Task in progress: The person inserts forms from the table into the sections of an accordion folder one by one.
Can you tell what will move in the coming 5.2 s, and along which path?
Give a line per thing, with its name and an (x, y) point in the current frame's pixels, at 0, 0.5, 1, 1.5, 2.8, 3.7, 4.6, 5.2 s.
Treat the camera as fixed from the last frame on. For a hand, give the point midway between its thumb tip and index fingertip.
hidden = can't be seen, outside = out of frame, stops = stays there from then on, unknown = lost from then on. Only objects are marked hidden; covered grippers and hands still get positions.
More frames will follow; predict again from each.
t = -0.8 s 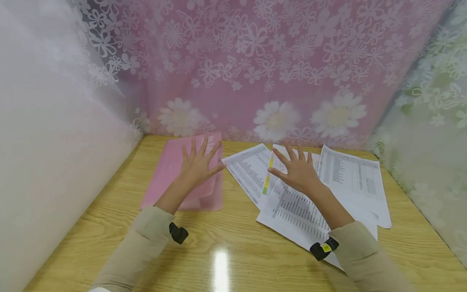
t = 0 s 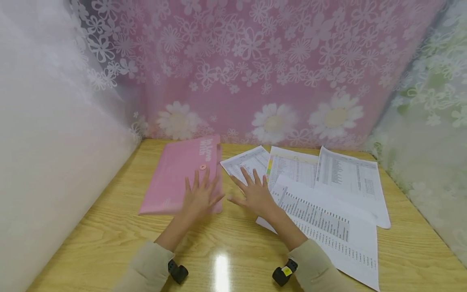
pink accordion folder: (182, 177) (182, 177) (181, 178) (181, 178) (185, 178) (188, 174) (191, 172) (190, 170)
left hand: (226, 184) (220, 189) (220, 177) (223, 179) (190, 166) (177, 155) (172, 156) (176, 157)
right hand: (235, 186) (220, 199) (218, 203) (218, 204) (218, 203) (223, 192) (224, 193) (248, 182)

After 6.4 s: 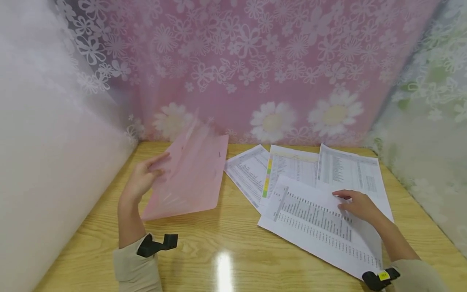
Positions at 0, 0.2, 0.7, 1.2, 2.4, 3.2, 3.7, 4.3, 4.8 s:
white form with long gray table: (324, 224) (323, 224) (318, 218) (314, 218) (301, 193) (314, 189) (301, 179) (280, 170) (268, 160)
right hand: (339, 200) (340, 199) (344, 192) (340, 203) (331, 186) (345, 187) (331, 176) (313, 163) (301, 152)

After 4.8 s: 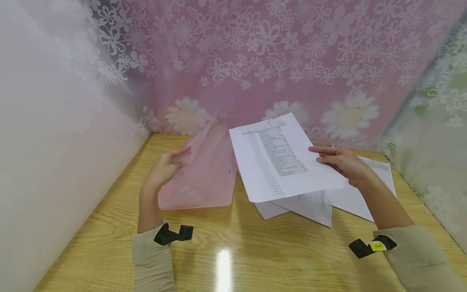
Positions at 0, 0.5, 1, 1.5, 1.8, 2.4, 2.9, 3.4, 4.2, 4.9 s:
white form with long gray table: (282, 158) (274, 153) (258, 151) (245, 145) (238, 147) (228, 148) (223, 150) (218, 153) (212, 156) (210, 158)
right hand: (315, 153) (307, 148) (291, 142) (279, 135) (272, 136) (260, 140) (248, 145) (239, 149) (228, 151) (224, 160)

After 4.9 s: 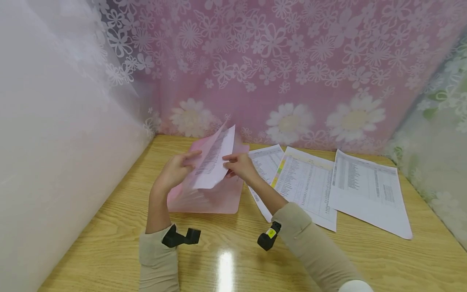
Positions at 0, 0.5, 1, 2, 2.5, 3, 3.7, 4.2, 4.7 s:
right hand: (228, 161) (221, 163) (220, 160) (221, 160) (234, 151) (266, 150) (332, 160) (379, 180) (401, 203)

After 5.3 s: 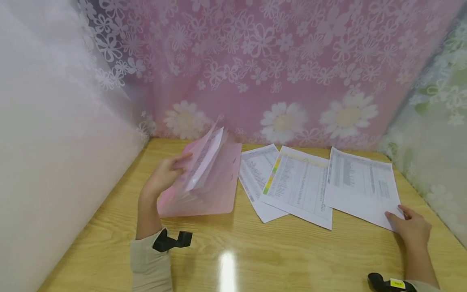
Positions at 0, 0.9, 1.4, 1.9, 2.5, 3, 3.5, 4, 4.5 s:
white form with half-page table: (362, 187) (360, 189) (359, 188) (355, 184) (350, 178) (332, 173) (311, 173) (296, 167) (280, 159)
right hand: (399, 207) (394, 208) (389, 205) unknown

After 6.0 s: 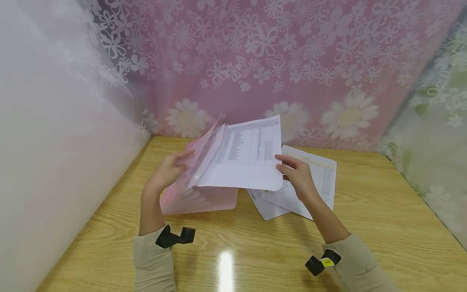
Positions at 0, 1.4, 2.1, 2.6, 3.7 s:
white form with half-page table: (247, 155) (242, 157) (232, 157) (224, 159) (213, 162)
right hand: (281, 160) (276, 155) (264, 154) (251, 154) (227, 164)

